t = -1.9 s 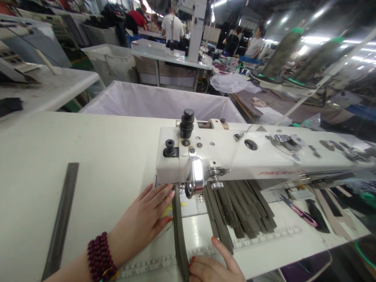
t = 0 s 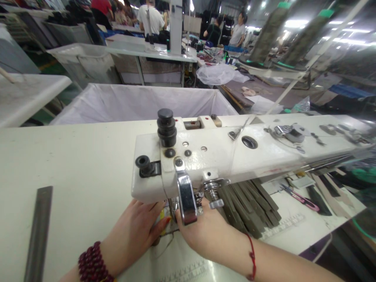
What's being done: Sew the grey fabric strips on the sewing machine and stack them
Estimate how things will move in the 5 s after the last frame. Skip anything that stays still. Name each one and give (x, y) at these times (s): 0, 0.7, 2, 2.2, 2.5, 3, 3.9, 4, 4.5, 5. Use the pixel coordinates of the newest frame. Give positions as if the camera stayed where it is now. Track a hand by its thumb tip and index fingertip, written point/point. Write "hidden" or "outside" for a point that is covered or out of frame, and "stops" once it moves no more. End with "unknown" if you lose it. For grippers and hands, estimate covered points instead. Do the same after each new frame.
grey fabric strip: (174, 210) hidden (155, 249) outside outside outside outside outside outside outside
left hand: (166, 215)/(172, 202) (168, 214)/(172, 204) outside outside unknown
right hand: (187, 217)/(182, 220) (186, 210)/(183, 215) outside unknown

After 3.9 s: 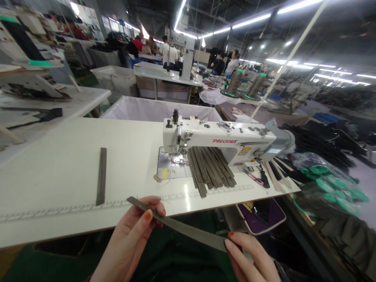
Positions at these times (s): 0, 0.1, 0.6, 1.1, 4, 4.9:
grey fabric strip: (182, 227) (181, 224) (177, 222) (174, 221) (111, 164) (111, 164)
grey fabric strip: hidden hidden hidden hidden (176, 185) (176, 172)
left hand: (151, 206)/(158, 198) (150, 207)/(156, 196) (148, 212)/(153, 197) (144, 210)/(149, 198) (166, 173)/(172, 164) (169, 170)/(173, 162)
right hand: (234, 252)/(225, 241) (234, 253)/(226, 242) (233, 245)/(227, 236) (225, 238)/(218, 227) (190, 197)/(187, 201) (184, 175)/(182, 178)

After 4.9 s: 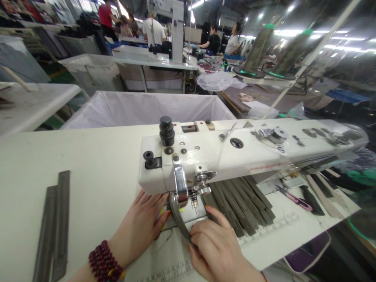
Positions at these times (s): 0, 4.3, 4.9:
grey fabric strip: (180, 222) (183, 241) (178, 219)
right hand: (196, 239)/(194, 249) (205, 271)/(201, 280) (195, 236)/(190, 240)

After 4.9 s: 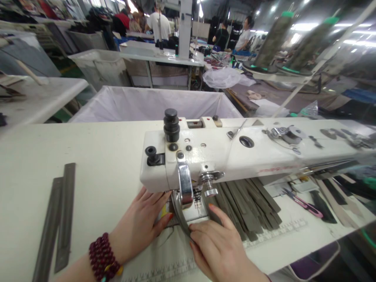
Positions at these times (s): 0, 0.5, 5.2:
grey fabric strip: (180, 218) (177, 204) (79, 214)
right hand: (197, 236)/(191, 240) (186, 213)/(185, 220) (206, 267)/(203, 279)

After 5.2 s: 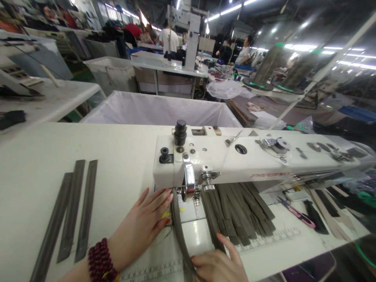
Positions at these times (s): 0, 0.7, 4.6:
grey fabric strip: (180, 237) (177, 215) (69, 209)
right hand: (201, 263)/(198, 275) (191, 227)/(188, 231) (191, 274)/(188, 277)

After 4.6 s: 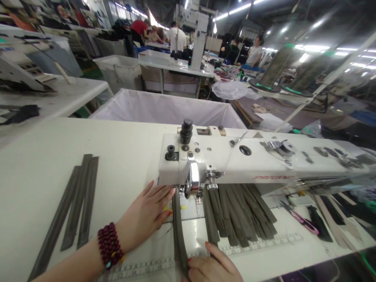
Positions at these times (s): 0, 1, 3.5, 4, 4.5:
grey fabric strip: (179, 233) (178, 201) hidden hidden outside
right hand: (190, 269)/(188, 272) (183, 209)/(185, 217) outside outside outside

